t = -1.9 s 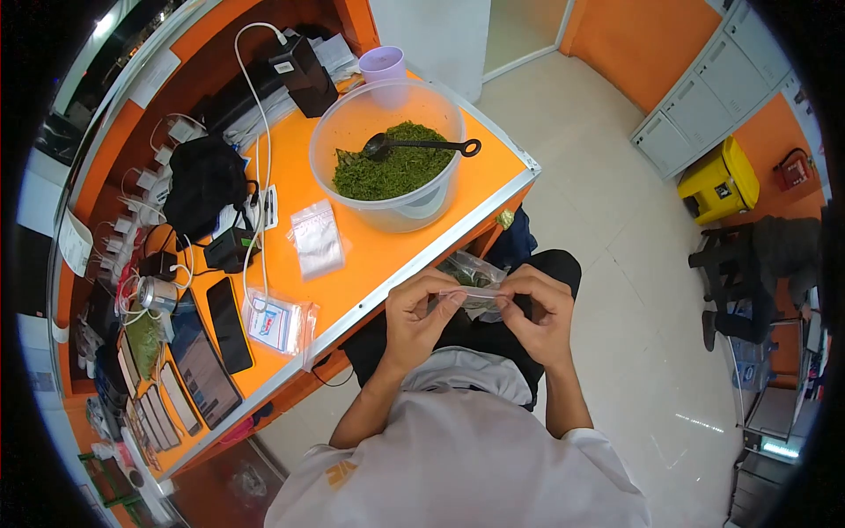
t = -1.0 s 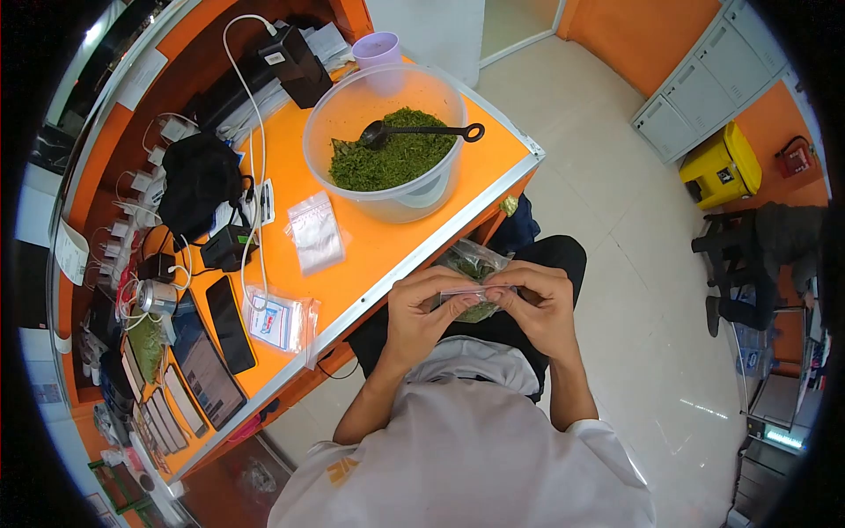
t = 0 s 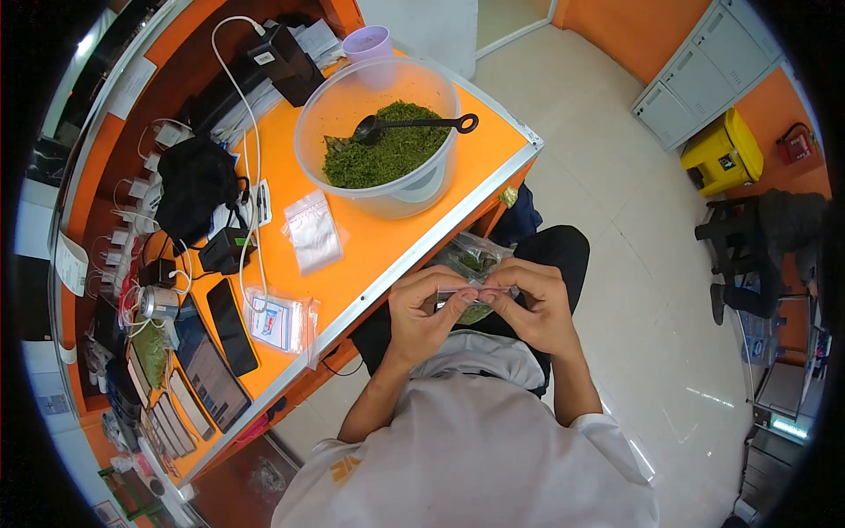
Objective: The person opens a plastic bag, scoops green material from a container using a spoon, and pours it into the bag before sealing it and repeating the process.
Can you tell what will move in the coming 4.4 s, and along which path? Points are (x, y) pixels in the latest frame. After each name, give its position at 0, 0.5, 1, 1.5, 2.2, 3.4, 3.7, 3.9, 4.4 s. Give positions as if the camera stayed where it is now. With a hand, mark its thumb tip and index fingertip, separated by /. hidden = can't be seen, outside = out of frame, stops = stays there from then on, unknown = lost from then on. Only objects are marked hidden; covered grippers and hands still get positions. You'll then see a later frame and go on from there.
small clear zip bag: (474, 304) (492, 297) (475, 276) hidden hidden hidden hidden hidden hidden
small clear zip bag: hidden hidden hidden hidden (306, 245) (437, 286) (464, 291) (463, 291) (450, 277)
left hand: (473, 291)/(473, 286) (470, 282)/(475, 277) (457, 286)/(457, 283) (461, 312)/(459, 308) (431, 318)/(435, 306) (422, 309)/(431, 300) (447, 302)/(455, 300) (447, 302)/(456, 302) (443, 296)/(446, 294)
right hand: (483, 297)/(484, 291) (505, 290)/(507, 287) (483, 254)/(482, 247) (433, 280)/(435, 268) (331, 270)/(333, 263) (464, 243)/(491, 264) (486, 251)/(512, 269) (481, 250)/(511, 266) (472, 277)/(481, 256)

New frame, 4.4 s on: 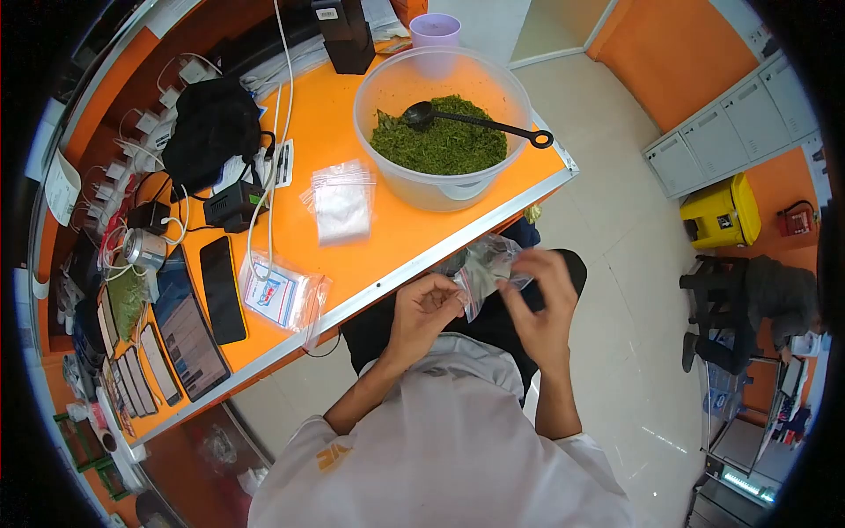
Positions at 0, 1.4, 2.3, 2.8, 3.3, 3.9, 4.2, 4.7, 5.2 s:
small clear zip bag: (481, 281) (475, 289) (468, 289) (476, 291) (493, 291) (497, 320) (477, 312) (434, 299) (425, 284)
black long-handled spoon: (475, 121) (475, 121) (475, 121) (475, 121) (475, 121) (475, 121) (475, 121) (457, 116) (481, 156)
left hand: (462, 297)/(464, 296) (465, 303)/(451, 310) (453, 296)/(441, 304) (477, 301)/(461, 262) (470, 285)/(472, 293) (501, 341)/(511, 289) (490, 339)/(494, 286) (459, 339)/(456, 264) (459, 320)/(446, 243)
right hand: (498, 284)/(514, 266) (473, 309)/(474, 299) (478, 300)/(482, 293) (497, 294)/(501, 286) (503, 312)/(506, 286) (503, 330)/(503, 306) (530, 311)/(530, 292) (462, 119)/(459, 102) (494, 139)/(489, 138)

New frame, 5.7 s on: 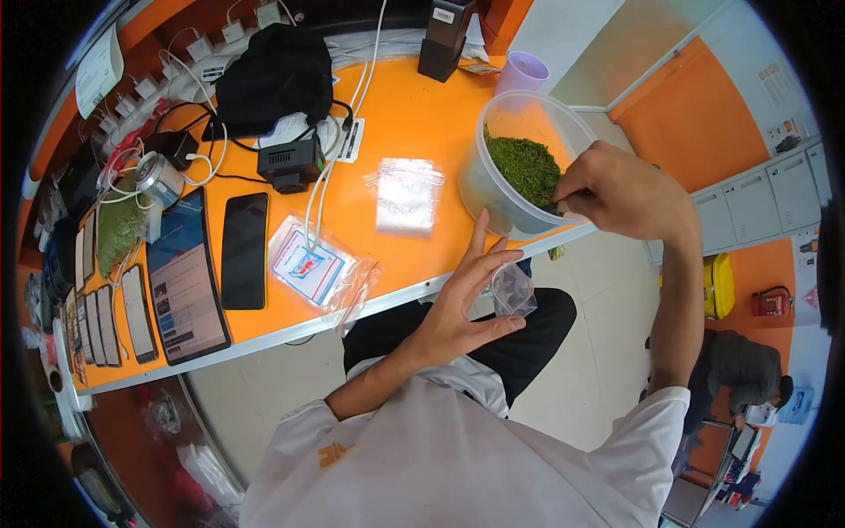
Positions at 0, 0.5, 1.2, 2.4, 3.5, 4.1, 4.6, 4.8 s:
small clear zip bag: (510, 291) (511, 290) (499, 279) (561, 136) (544, 138) (580, 117) stops
black long-handled spoon: (556, 207) (569, 199) (595, 167) (611, 153) (613, 158) (664, 145) (689, 148) (696, 149)
right hand: (570, 200)/(564, 197) (577, 198)/(573, 199) (610, 169)/(613, 175) (621, 155)/(619, 160) (618, 160)/(612, 150) (665, 150)/(655, 136) (695, 154)/(685, 139) (698, 150)/(690, 140)

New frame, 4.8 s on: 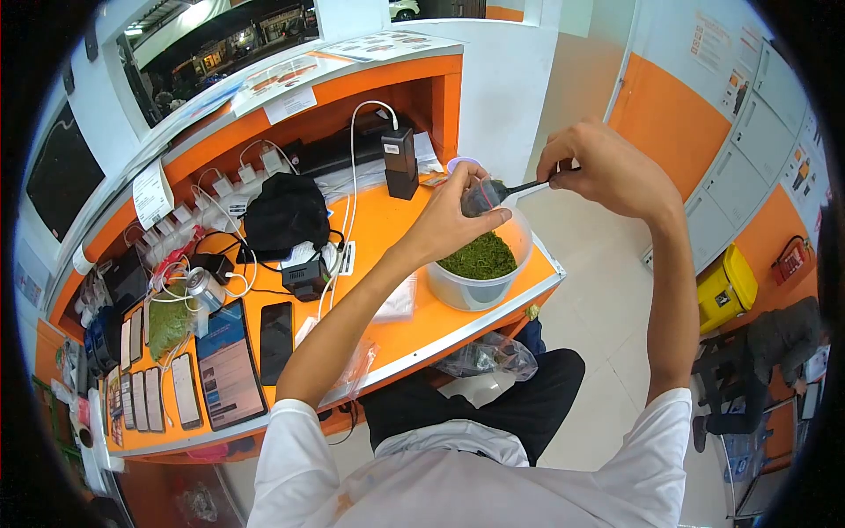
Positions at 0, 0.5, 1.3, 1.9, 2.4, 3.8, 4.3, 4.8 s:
small clear zip bag: (477, 197) (469, 196) (454, 187) (471, 199) (480, 208) (535, 264) (531, 334) (538, 387)
black long-handled spoon: (527, 185) (538, 165) (505, 245) stops
left hand: (506, 215)/(487, 175) (502, 211)/(484, 178) (477, 201)/(474, 183) (499, 211)/(497, 200) (500, 224)/(505, 214) (539, 235)/(540, 230) (528, 311)/(530, 310) (533, 378)/(535, 377)
right hand: (557, 180)/(548, 176) (574, 159)/(567, 156) (508, 235)/(498, 220) (495, 198)/(483, 153) (504, 193)/(495, 186) (556, 242)/(557, 239) (554, 324)/(563, 322) (546, 388)/(549, 384)

